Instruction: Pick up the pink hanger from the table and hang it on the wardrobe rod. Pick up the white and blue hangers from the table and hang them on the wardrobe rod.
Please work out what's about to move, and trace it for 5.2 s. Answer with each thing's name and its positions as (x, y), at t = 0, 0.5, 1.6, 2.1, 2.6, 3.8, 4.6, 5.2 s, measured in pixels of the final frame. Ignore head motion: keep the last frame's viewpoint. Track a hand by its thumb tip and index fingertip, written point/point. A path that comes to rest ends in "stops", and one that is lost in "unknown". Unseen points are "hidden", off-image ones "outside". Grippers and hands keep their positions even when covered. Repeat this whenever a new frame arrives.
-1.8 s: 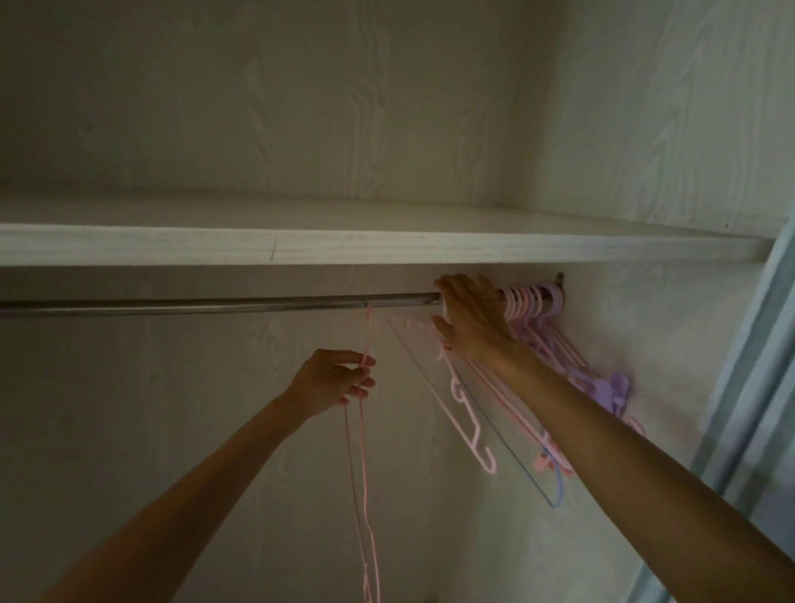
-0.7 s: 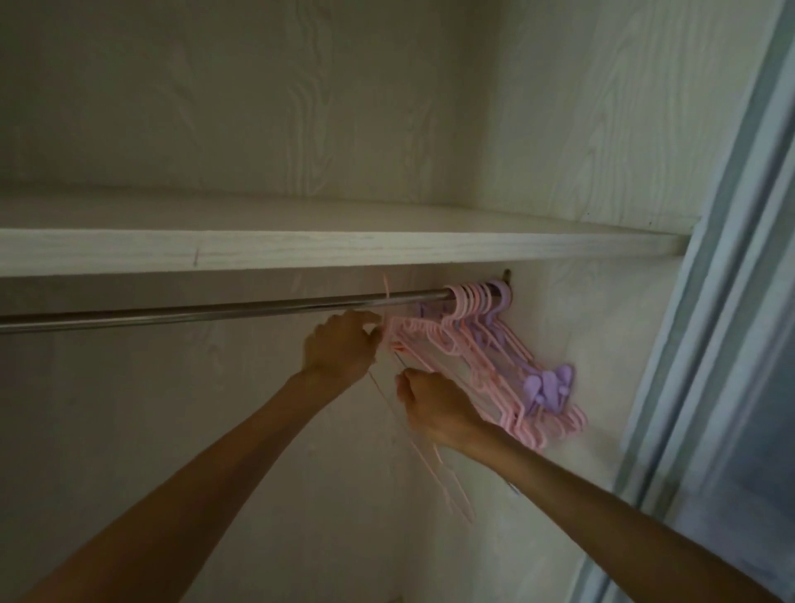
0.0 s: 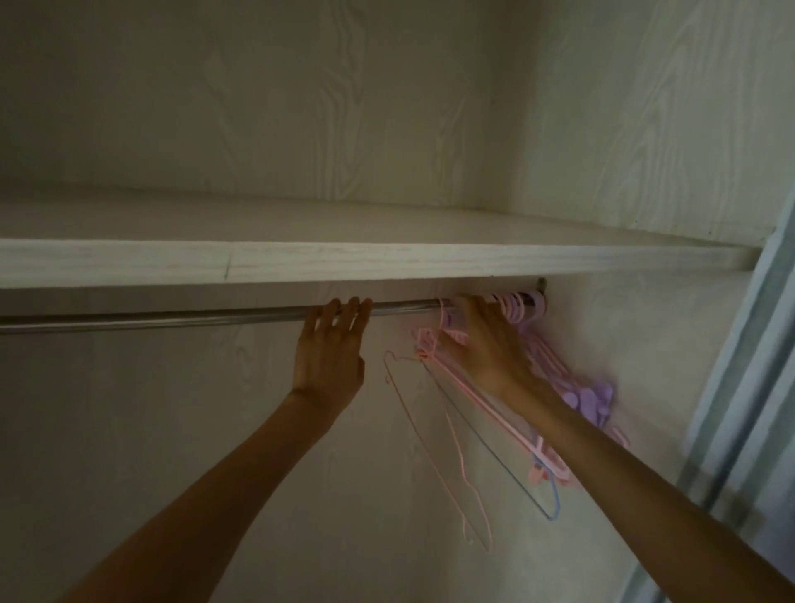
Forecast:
thin pink wire hanger: (445, 429) (479, 420) (522, 483) hidden hidden hidden hidden hidden
left hand: (362, 343)/(367, 287) (368, 351)/(364, 288) outside outside outside outside outside outside
right hand: (435, 329)/(453, 298) (467, 343)/(468, 293) outside outside outside outside outside outside

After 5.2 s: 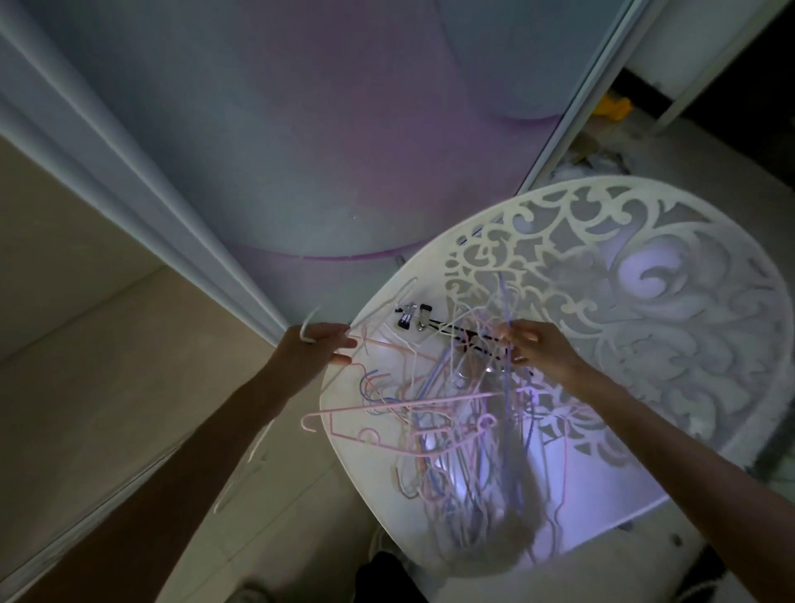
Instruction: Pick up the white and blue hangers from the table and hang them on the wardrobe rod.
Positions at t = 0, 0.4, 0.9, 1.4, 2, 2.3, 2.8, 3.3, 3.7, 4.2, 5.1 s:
white wire hanger: (317, 379) (381, 427) (441, 389) (431, 386) (430, 375) (429, 373) (434, 399) (406, 407) (386, 420) (323, 398) hidden
blue wire hanger: (507, 392) (645, 482) (628, 546) (619, 539) (659, 554) (671, 525) (666, 538) (606, 519) (586, 527) (558, 561) outside
pink plastic hanger with small hooks: (410, 419) (410, 419) (434, 417) (416, 409) (425, 391) (417, 386) (428, 412) (328, 498) (333, 492) (340, 485) (340, 485)
left hand: (345, 336)/(350, 330) (428, 384)/(426, 373) (485, 417)/(487, 380) (468, 424)/(470, 397) (469, 383)/(470, 380) (469, 391)/(475, 379) (462, 377)/(482, 388) (436, 409)/(446, 406) (432, 389)/(439, 401) (346, 373)/(353, 395) unknown
right hand: (502, 329)/(498, 340) (607, 390)/(594, 391) (647, 458)/(618, 453) (623, 446)/(603, 462) (658, 444)/(635, 459) (661, 452)/(641, 465) (665, 440)/(651, 451) (603, 441)/(581, 453) (605, 447)/(584, 460) (564, 451)/(541, 450) outside

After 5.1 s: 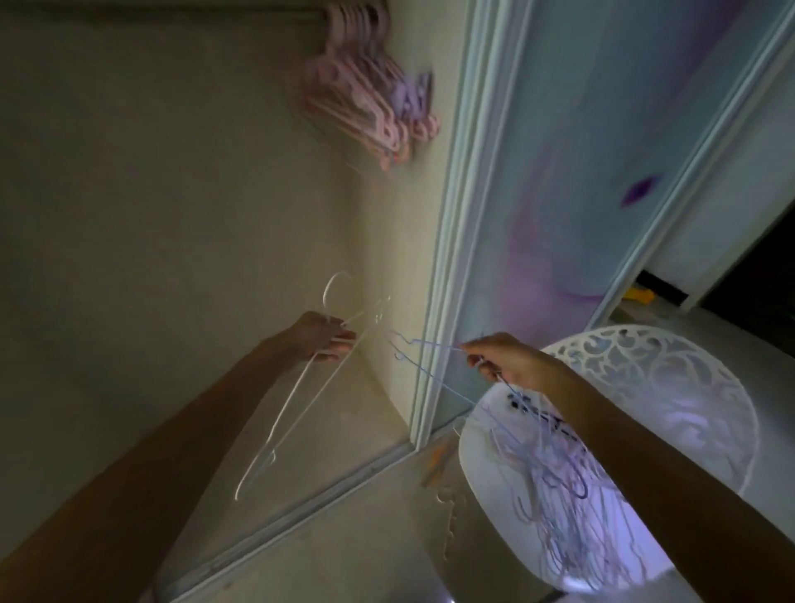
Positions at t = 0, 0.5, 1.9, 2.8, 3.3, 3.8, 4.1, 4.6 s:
white wire hanger: (311, 379) (198, 255) (225, 155) (226, 152) (281, 128) (291, 130) (299, 123) (341, 132)
blue wire hanger: (491, 398) (356, 215) (266, 104) (319, 97) stops
left hand: (346, 325)/(350, 329) (205, 182)/(206, 166) (213, 95)/(217, 98) (225, 92)/(231, 106) (212, 11)/(213, 7) (197, 47)/outside (216, 62)/outside (226, 71)/outside
right hand: (460, 349)/(462, 358) (345, 164)/(338, 160) (262, 36)/(254, 4) (272, 59)/(290, 74) (275, 89)/(278, 102) (271, 100)/(282, 122) (242, 43)/outside (308, 67)/(321, 17)

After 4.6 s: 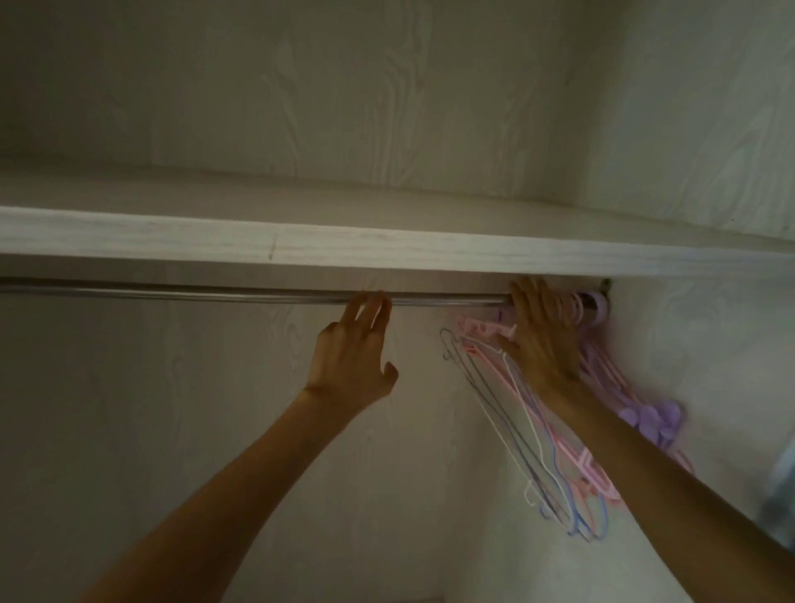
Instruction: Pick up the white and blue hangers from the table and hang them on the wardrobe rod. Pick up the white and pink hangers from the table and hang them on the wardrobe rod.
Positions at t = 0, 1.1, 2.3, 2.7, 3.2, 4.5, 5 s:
left hand: (400, 356)/(388, 286) outside outside outside outside outside outside
right hand: (490, 337)/(517, 290) outside outside outside outside outside outside

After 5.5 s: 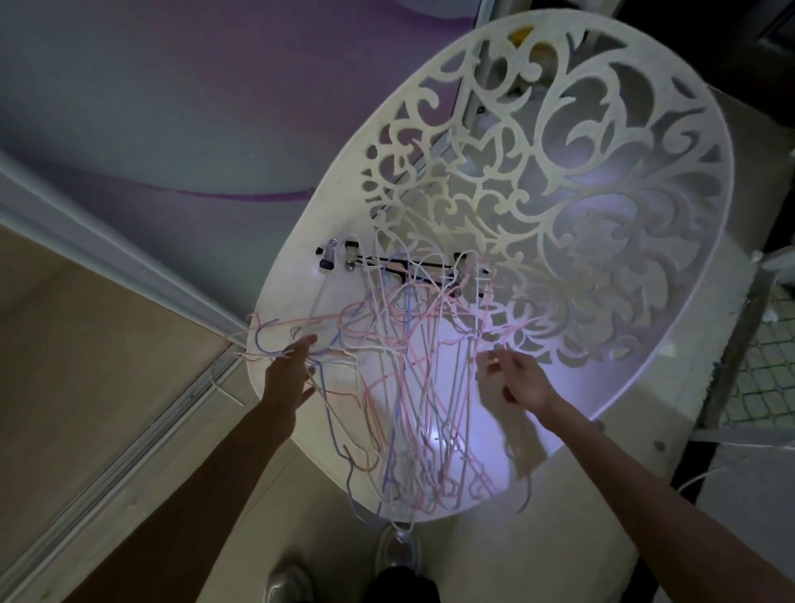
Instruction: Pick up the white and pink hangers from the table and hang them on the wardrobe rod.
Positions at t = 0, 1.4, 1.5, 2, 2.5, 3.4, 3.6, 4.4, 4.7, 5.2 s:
white wire hanger: (317, 367) (247, 364) (242, 366) (142, 431) outside hidden hidden hidden hidden hidden
thin pink wire hanger: (499, 373) (468, 380) (466, 387) (508, 371) (401, 540) hidden hidden hidden hidden hidden
left hand: (304, 339)/(319, 335) (266, 335)/(280, 346) (253, 332)/(266, 346) (145, 346)/(175, 348) unknown
right hand: (494, 343)/(479, 360) (434, 323)/(420, 323) (430, 328)/(416, 328) (486, 304)/(471, 304) (239, 489)/(238, 484) unknown

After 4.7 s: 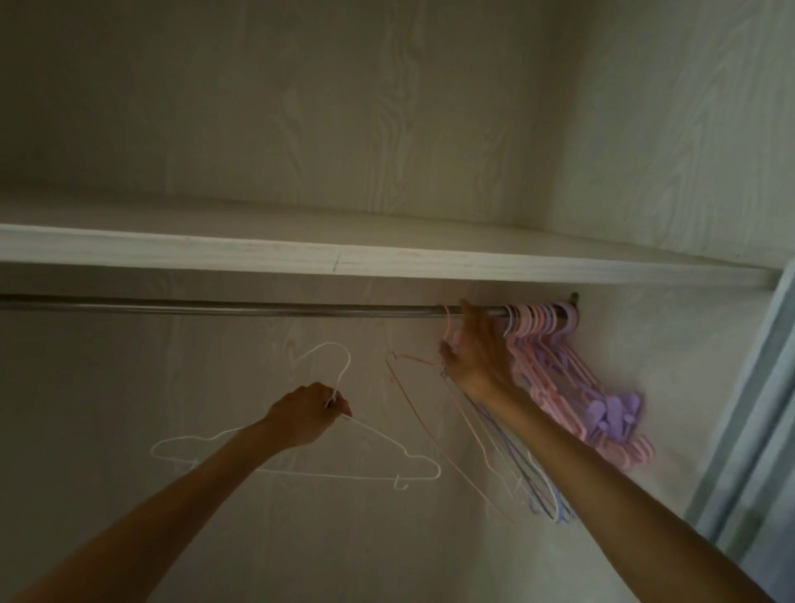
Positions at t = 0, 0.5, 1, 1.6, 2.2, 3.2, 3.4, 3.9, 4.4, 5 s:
white wire hanger: (311, 441) (307, 438) (312, 440) (371, 451) (462, 417) (476, 424) (494, 423) (495, 422) (486, 408) (486, 408)
thin pink wire hanger: (450, 416) (462, 405) (498, 426) (497, 439) (497, 439) (497, 439) (497, 439) (497, 439) hidden hidden
left hand: (344, 394)/(349, 409) (341, 389)/(346, 405) (347, 397)/(350, 411) (389, 405)/(391, 420) (388, 350)/(387, 296) (386, 360)/(391, 294) (388, 360)/(391, 294) (382, 364)/(390, 296) (457, 463)/(455, 430) outside
right hand: (443, 339)/(467, 299) (463, 338)/(466, 302) (490, 338)/(491, 297) (410, 449)/(406, 462) (481, 396)/(476, 393) (472, 337)/(473, 305) (495, 335)/(493, 302) (496, 333)/(498, 295) (549, 494)/(542, 483) outside

